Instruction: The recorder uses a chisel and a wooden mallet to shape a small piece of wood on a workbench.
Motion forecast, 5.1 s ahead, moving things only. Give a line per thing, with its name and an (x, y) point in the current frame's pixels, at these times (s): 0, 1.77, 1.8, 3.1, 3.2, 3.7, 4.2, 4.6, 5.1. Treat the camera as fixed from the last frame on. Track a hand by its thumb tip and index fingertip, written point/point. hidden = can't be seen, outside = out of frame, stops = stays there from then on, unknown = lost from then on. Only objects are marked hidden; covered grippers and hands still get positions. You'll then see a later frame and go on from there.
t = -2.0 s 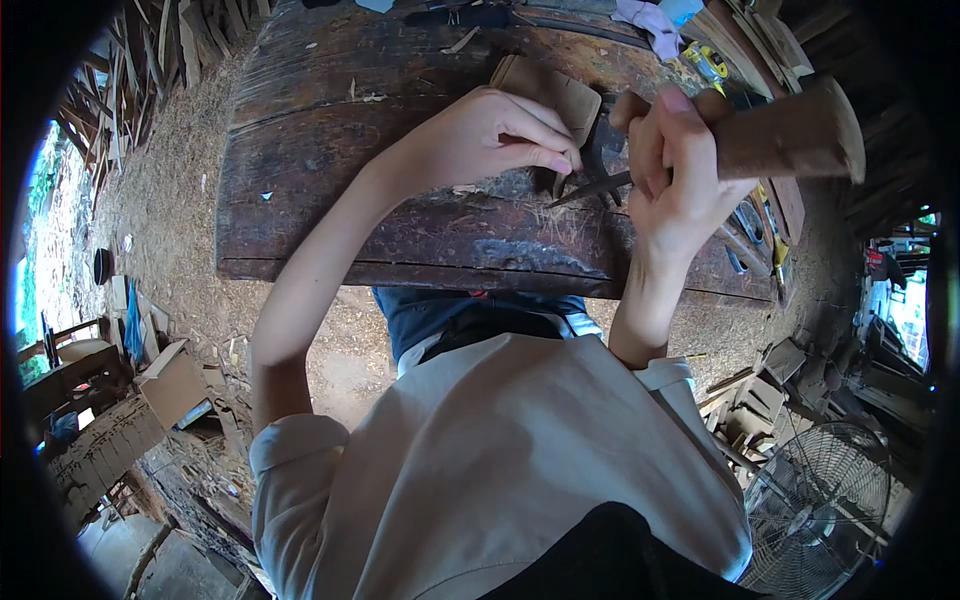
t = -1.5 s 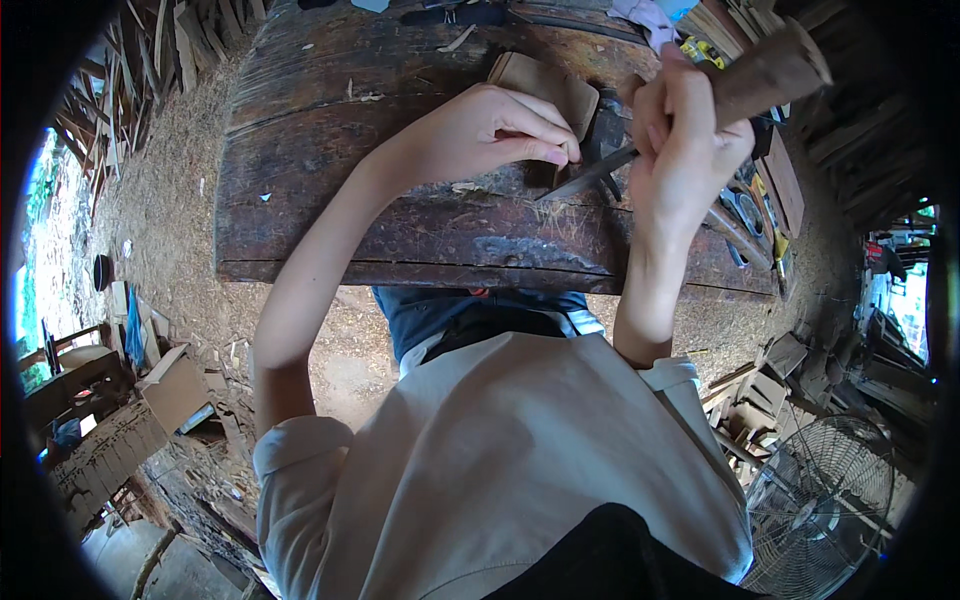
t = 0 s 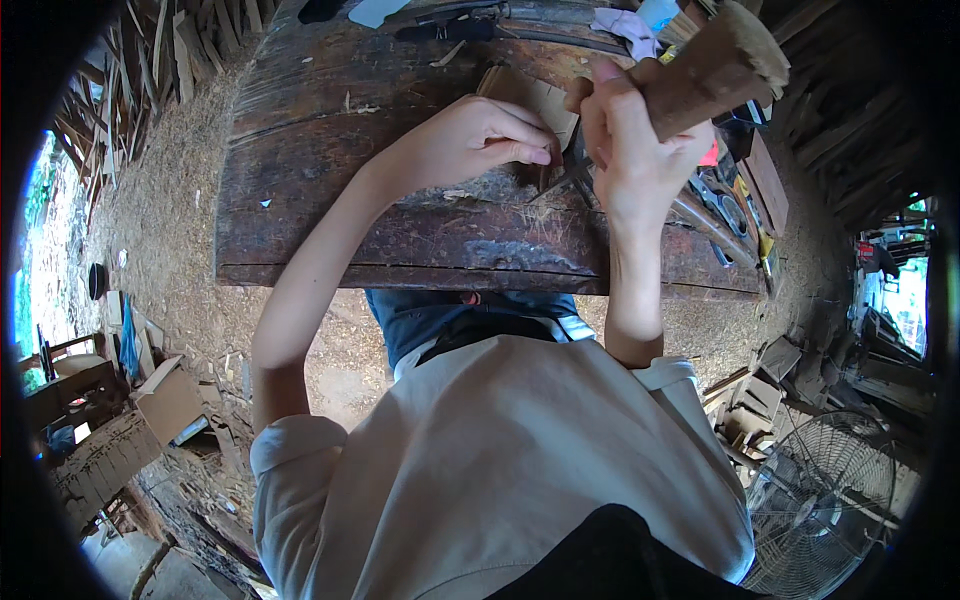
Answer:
wide chisel with thick wooden handle: (669, 102) (659, 70) (668, 80) (650, 105) (695, 134) (666, 123) (691, 118) (637, 100) (695, 143)
small thin wooden peg: (545, 174) (533, 169) (535, 172) (528, 162) (530, 159) (529, 164) (525, 156) (529, 161) (529, 163)
left hand: (543, 158)/(549, 156) (534, 155)/(540, 146) (534, 156)/(540, 148) (530, 151)/(535, 146) (529, 150)/(535, 145) (534, 155)/(541, 150) (528, 143)/(531, 133) (533, 151)/(536, 142) (532, 153)/(537, 143)
right hand: (596, 70)/(591, 88) (591, 41)/(585, 57) (592, 45)/(586, 61) (597, 74)/(606, 119) (613, 79)/(625, 127) (609, 83)/(614, 126) (626, 68)/(638, 117) (587, 67)/(587, 95) (613, 73)/(618, 118)

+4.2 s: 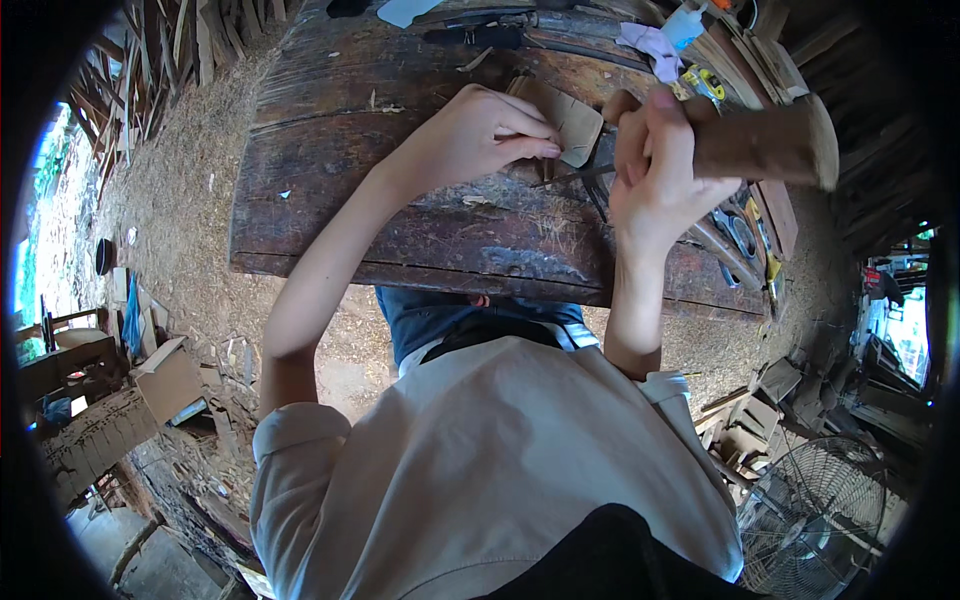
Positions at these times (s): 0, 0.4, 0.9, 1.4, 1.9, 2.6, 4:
wide chisel with thick wooden handle: (710, 147) (659, 125) (712, 171) (690, 159) (682, 159) (719, 206) (701, 137)
right hand: (652, 93)/(659, 142) (614, 88)/(612, 116) (639, 97)/(640, 141) (639, 104)/(647, 156) (638, 104)/(641, 151) (665, 114)/(657, 174) (638, 84)/(650, 140)

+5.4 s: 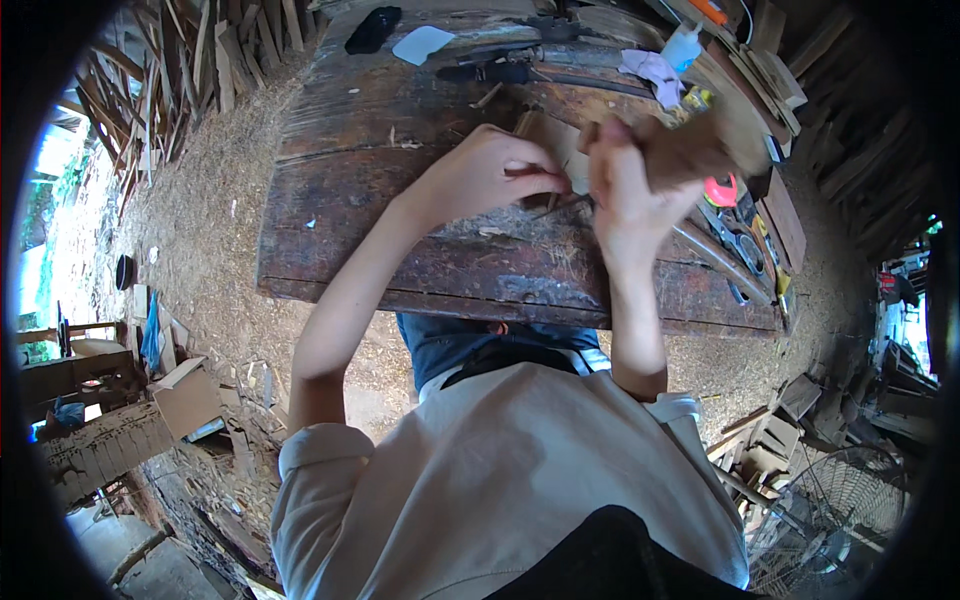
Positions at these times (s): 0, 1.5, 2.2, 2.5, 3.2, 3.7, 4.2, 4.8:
wide chisel with thick wooden handle: (660, 159) (691, 180) (668, 159) (650, 162) (685, 165) (692, 174) (647, 143) (672, 164)
right hand: (616, 120)/(619, 159) (626, 127)/(638, 178) (615, 124)/(622, 165) (614, 125)/(621, 172) (621, 121)/(618, 149) (623, 119)/(631, 168) (598, 115)/(598, 140) (610, 120)/(615, 147)

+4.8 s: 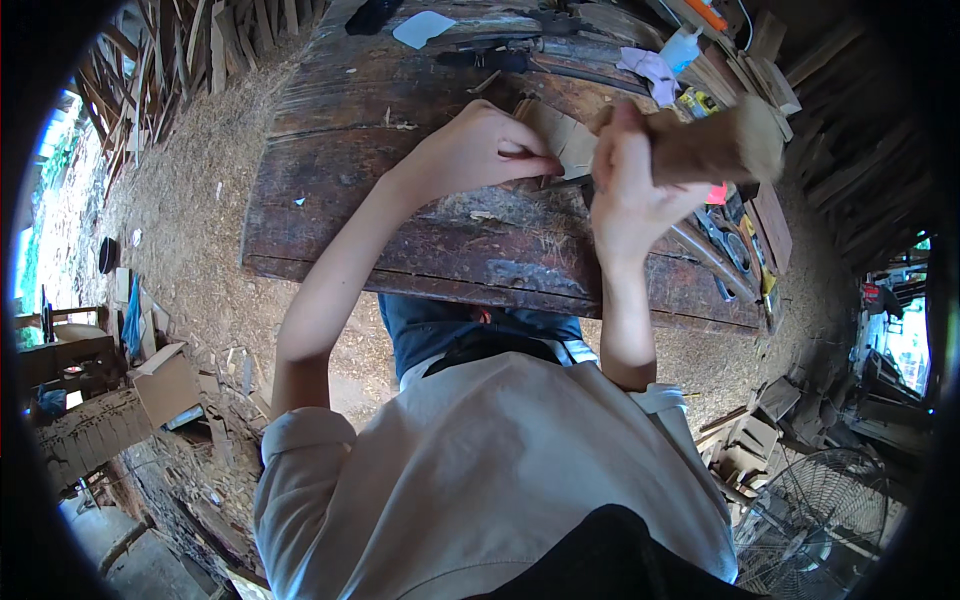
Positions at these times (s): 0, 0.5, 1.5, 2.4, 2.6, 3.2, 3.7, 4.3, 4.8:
wide chisel with thick wooden handle: (667, 154) (658, 151) (637, 133) (661, 131) (655, 127) (673, 148) (649, 129) (653, 133) (632, 123)
right hand: (609, 108)/(612, 135) (615, 108)/(618, 151) (586, 104)/(588, 116) (600, 97)/(599, 111) (599, 96)/(599, 124) (598, 102)/(598, 118) (593, 101)/(592, 121) (590, 98)/(591, 124) (583, 97)/(585, 119)

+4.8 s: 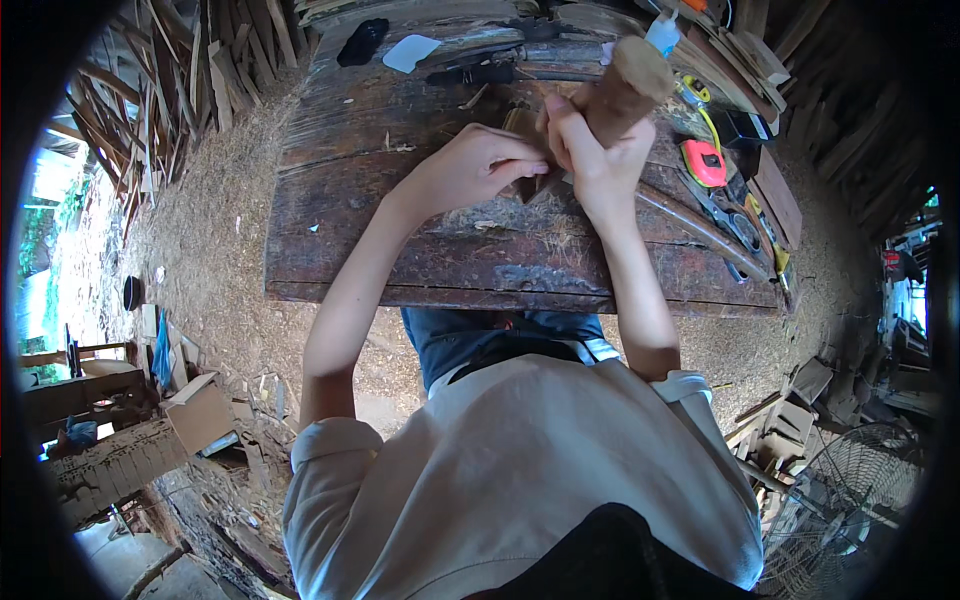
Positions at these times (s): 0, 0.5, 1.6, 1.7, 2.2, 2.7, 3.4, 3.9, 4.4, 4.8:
wide chisel with thick wooden handle: (606, 117) (638, 108) (621, 128) (631, 128) (644, 112) (682, 126) (691, 155) (690, 141) (690, 118) (676, 108)
small thin wooden peg: (538, 180) (537, 173) (532, 176) (534, 171) (535, 171) (530, 123) (517, 97) (537, 186) (549, 188) (540, 179)
left hand: (536, 165)/(544, 160) (531, 163)/(540, 156) (530, 159)/(535, 157) (529, 158)/(534, 156) (537, 157)/(539, 152) (498, 102)/(511, 96) (474, 94)/(479, 78) (540, 178)/(539, 164) (552, 179)/(559, 169) (536, 169)/(545, 160)
right hand: (555, 99)/(562, 121) (568, 92)/(573, 123) (558, 109)/(566, 133) (559, 108)/(568, 133) (589, 98)/(599, 135) (661, 106)/(653, 127) (758, 126)/(726, 128) (673, 112)/(685, 166) (663, 72)/(662, 120) (626, 66)/(625, 108)

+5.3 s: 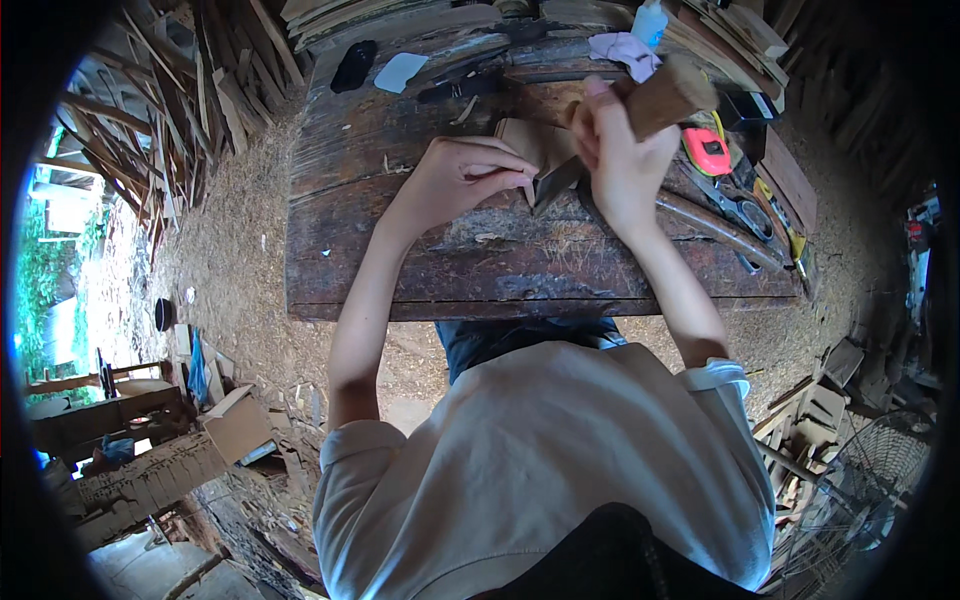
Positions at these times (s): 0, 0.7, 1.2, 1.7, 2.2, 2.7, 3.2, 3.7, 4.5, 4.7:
wide chisel with thick wooden handle: (638, 115) (674, 117) (630, 101) (632, 94) (613, 81) (577, 118) (600, 105) (580, 115) (718, 186) (726, 279)
small thin wooden peg: (530, 192) (527, 193) (525, 196) (528, 197) (525, 199) (526, 199) (523, 196) (526, 197) (520, 214) (524, 232)
left hand: (524, 178)/(531, 169) (520, 184)/(525, 175) (522, 185)/(526, 175) (522, 186)/(525, 175) (518, 185)/(523, 177) (520, 187)/(524, 178) (516, 184)/(522, 175) (518, 187)/(523, 178) (493, 221)/(500, 206) (500, 243)/(502, 229)
right hand: (600, 77)/(606, 116) (614, 79)/(613, 116) (570, 74)/(578, 114) (555, 72)/(557, 94) (541, 67)/(544, 85) (518, 103)/(524, 110) (550, 73)/(555, 114) (526, 100)/(533, 108) (665, 140)/(660, 175) (746, 237)/(719, 263)

